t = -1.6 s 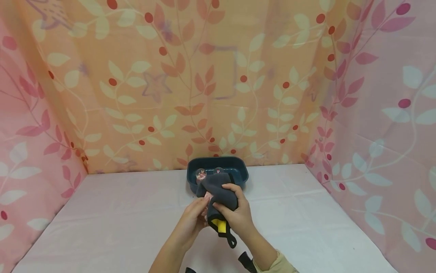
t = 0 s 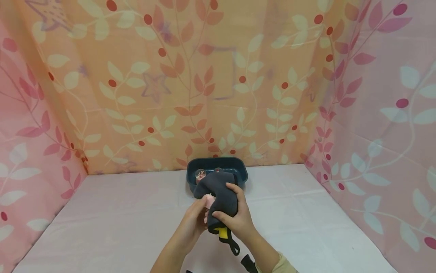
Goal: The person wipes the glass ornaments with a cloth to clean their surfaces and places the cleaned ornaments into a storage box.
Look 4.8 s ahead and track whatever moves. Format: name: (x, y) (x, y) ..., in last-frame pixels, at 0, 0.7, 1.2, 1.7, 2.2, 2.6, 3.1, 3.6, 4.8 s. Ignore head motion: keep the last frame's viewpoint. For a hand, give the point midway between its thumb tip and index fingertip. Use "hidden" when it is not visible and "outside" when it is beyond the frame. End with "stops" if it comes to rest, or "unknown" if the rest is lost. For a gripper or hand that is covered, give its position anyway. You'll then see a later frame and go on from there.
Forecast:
glass globe ornament with pink base: (208, 206) (209, 210) (206, 207) (209, 209) (211, 213) (212, 211) (208, 208) (207, 208) (214, 200)
dark gray and yellow cloth: (221, 200) (224, 195) (220, 199) (223, 196) (219, 198) (224, 198) (223, 202) (225, 195) (235, 202)
left hand: (209, 200) (208, 205) (205, 202) (210, 206) (216, 211) (217, 211) (214, 210) (209, 207) (210, 195)
right hand: (219, 198) (227, 190) (217, 197) (224, 191) (217, 193) (226, 187) (219, 191) (225, 183) (242, 186)

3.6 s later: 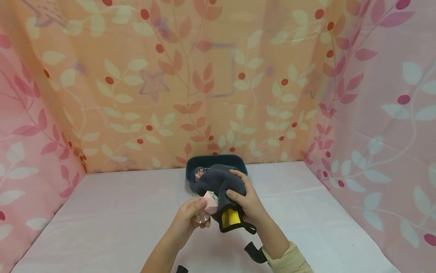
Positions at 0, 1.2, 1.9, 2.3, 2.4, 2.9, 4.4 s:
glass globe ornament with pink base: (206, 207) (214, 198) (219, 176) (225, 171) (227, 170) (232, 172) (232, 173)
dark gray and yellow cloth: (224, 193) (235, 200) (258, 197) (259, 202) (258, 204) (259, 208) hidden
left hand: (209, 206) (209, 194) (218, 171) (225, 166) (227, 166) (231, 170) unknown
right hand: (224, 182) (241, 184) (269, 182) (269, 187) (268, 188) (267, 191) unknown

